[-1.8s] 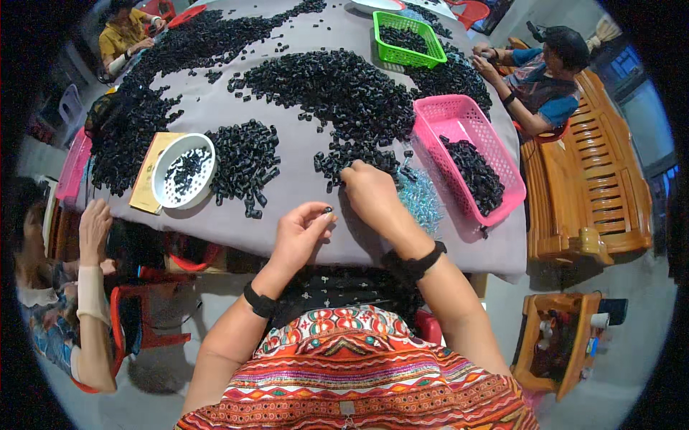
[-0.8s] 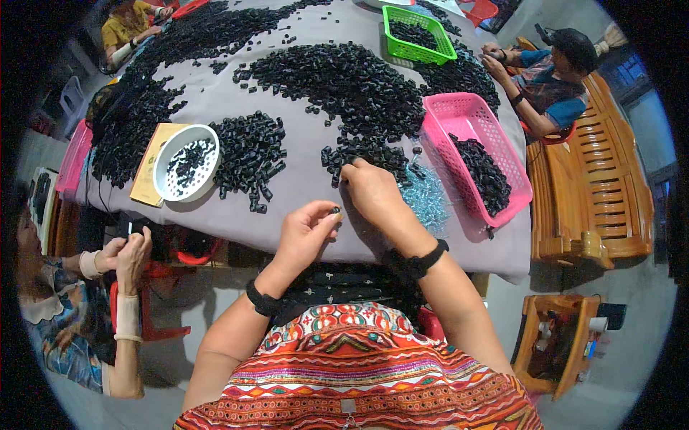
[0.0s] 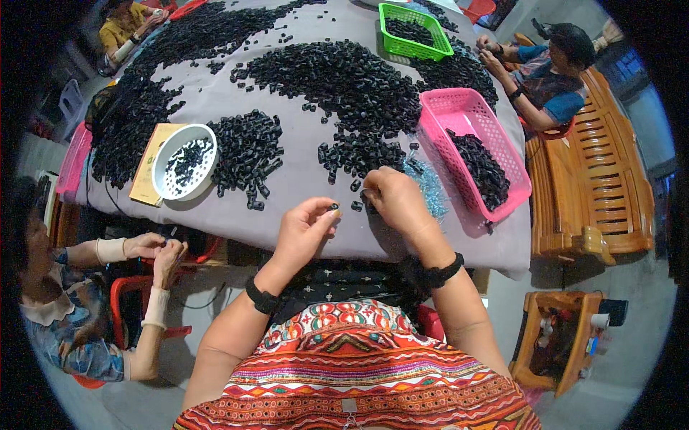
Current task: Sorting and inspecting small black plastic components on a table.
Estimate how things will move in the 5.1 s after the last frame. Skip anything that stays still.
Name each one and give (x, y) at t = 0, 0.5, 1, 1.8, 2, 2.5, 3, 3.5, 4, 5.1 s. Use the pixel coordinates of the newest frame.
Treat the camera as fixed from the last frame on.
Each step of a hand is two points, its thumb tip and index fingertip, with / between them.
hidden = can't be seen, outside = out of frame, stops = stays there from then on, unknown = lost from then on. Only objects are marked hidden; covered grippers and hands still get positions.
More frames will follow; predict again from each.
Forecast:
small black plastic socket: (335, 206) (335, 206) (337, 207) (342, 218) (343, 220) (351, 214) (355, 206) (355, 203) (355, 214) (358, 215)
small black plastic cap: hidden hidden (359, 193) (347, 217) (348, 220) (354, 207) (358, 202) (355, 200) (354, 208) (357, 212)
left hand: (333, 212)/(336, 207) (335, 212)/(338, 207) (335, 213)/(338, 207) (340, 224)/(343, 217) (342, 226)/(345, 218) (351, 218)/(356, 214) (354, 212)/(359, 210) (348, 203)/(356, 205) (352, 214)/(360, 227) (358, 215)/(364, 227)
right hand: (370, 188)/(372, 185) (367, 191)/(365, 189) (365, 197)/(362, 188) (354, 216)/(341, 194) (355, 217)/(342, 194) (360, 213)/(349, 191) (360, 214)/(357, 193) (350, 216)/(361, 205) (349, 224)/(362, 215) (357, 223)/(366, 212)

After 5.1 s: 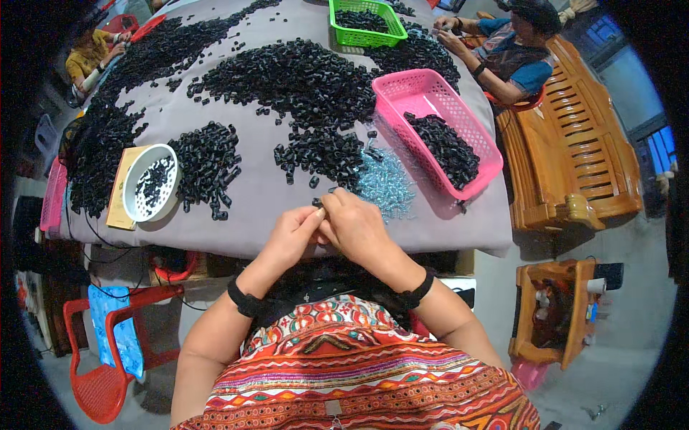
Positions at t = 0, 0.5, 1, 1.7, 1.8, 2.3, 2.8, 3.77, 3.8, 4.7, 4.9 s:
small black plastic socket: (290, 180) (290, 180) (288, 181) (314, 217) (316, 220) (327, 223) stops
left hand: (323, 212)/(331, 223) (324, 212)/(332, 228) (293, 185)/(290, 174) (314, 221)/(312, 214) (317, 225)/(314, 217) (326, 228)/(324, 220) stops
right hand: (323, 220)/(330, 208) (325, 224)/(333, 214) (449, 163)/(460, 148) (355, 214)/(357, 208) (357, 216)/(360, 209) (363, 210)/(363, 204) (361, 210)/(361, 204) (353, 213)/(355, 207) stops

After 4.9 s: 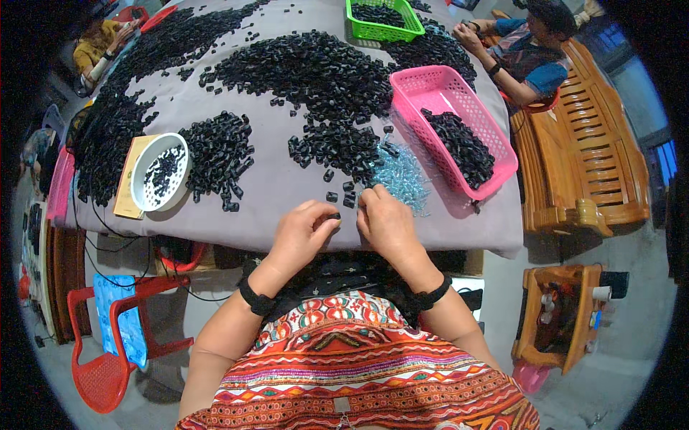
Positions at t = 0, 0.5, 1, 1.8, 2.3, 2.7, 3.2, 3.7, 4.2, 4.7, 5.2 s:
small black plastic socket: (337, 216) (342, 224) (340, 229) (341, 227) (343, 228) (343, 226) (329, 211) stops
tiny clear blue bulb: (361, 203) (345, 224) (343, 227) (344, 225) (344, 227) (345, 225) hidden hidden hidden hidden hidden
small black plastic cap: hidden hidden hidden hidden hidden hidden hidden hidden (329, 178) (328, 204) (329, 205)
left hand: (336, 222)/(334, 213) (337, 226)/(337, 215) (337, 235)/(341, 225) (339, 235)/(343, 226) (339, 236)/(341, 226) (339, 236)/(341, 226) (326, 216)/(326, 212) (327, 216)/(326, 212) (326, 216)/(326, 211) (326, 214)/(327, 208) (330, 217)/(332, 211)
right hand: (360, 210)/(366, 203) (350, 222)/(355, 216) (343, 230)/(350, 223) (348, 224)/(343, 215) (346, 225)/(343, 216) (342, 222)/(341, 216) (335, 164)/(335, 162) (331, 163)/(328, 159) (331, 179)/(330, 170) (333, 206)/(330, 198) (334, 207)/(329, 201)

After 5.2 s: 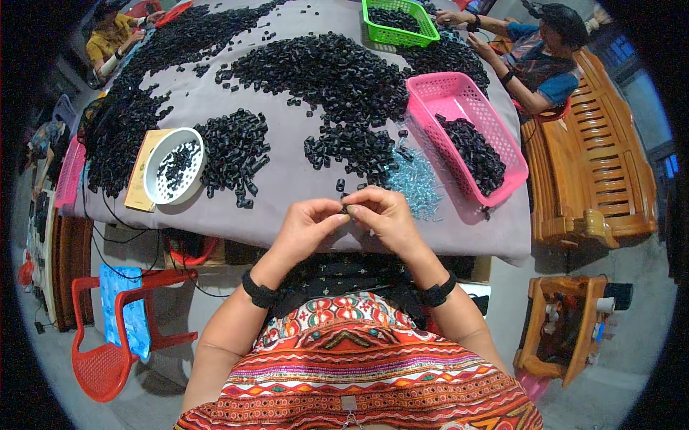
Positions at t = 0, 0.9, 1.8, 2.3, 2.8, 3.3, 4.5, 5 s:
small black plastic socket: (340, 185) (340, 185) (340, 185) (343, 186) (341, 192) (339, 197) (353, 219) (356, 224)
left hand: (345, 218)/(347, 212) (336, 200)/(343, 199) (343, 207)/(348, 221) (335, 194)/(341, 180) (335, 198)/(332, 187) (338, 202)/(330, 197) (346, 223)/(346, 213) (347, 229)/(349, 220)
right hand: (350, 208)/(345, 201) (336, 217)/(339, 192) (340, 220)/(351, 209) (469, 170)/(483, 155) (381, 212)/(381, 199) (387, 220)/(382, 207) (376, 219)/(377, 212) (362, 223)/(358, 213)

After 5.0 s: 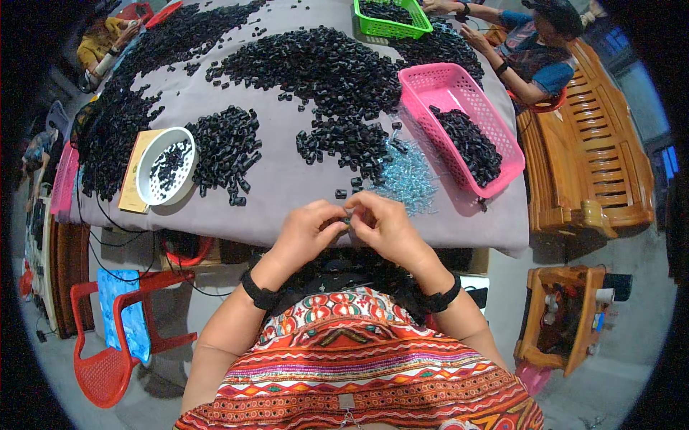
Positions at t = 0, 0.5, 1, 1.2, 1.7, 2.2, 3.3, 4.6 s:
small black plastic socket: (348, 218) (343, 214) (322, 196) (323, 195) (327, 192) (328, 197) (333, 203) (339, 208)
tiny clear blue bulb: (351, 214) (347, 214) (328, 196) (329, 194) (332, 191) hidden hidden hidden
small black plastic cap: hidden hidden hidden hidden (345, 170) (333, 189) (338, 196) (342, 204)
left hand: (342, 224)/(344, 215) (341, 221)/(342, 214) (325, 203)/(329, 194) (327, 203)/(330, 195) (329, 199)/(332, 192) (332, 202)/(333, 195) (337, 208)/(337, 203) (338, 214)/(341, 209)
right hand: (356, 217)/(352, 207) (350, 195)/(353, 190) (346, 164)/(346, 163) (348, 166)/(347, 165) (349, 172)/(347, 164) (341, 190)/(337, 183) (347, 195)/(342, 188) (347, 208)/(333, 193)

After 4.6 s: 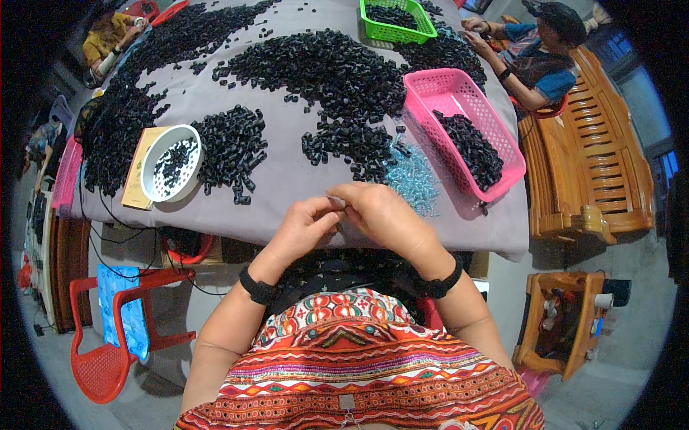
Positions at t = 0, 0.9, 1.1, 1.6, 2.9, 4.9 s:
left hand: (340, 215)/(343, 211) (337, 198)/(346, 206) (338, 201)/(346, 212) (339, 203)/(346, 215) (334, 200)/(335, 192) (335, 197)/(335, 192)
right hand: (349, 209)/(335, 194) (334, 211)/(347, 199) (335, 214)/(348, 204) (336, 217)/(350, 206) (439, 201)/(447, 193) (393, 203)/(397, 199)

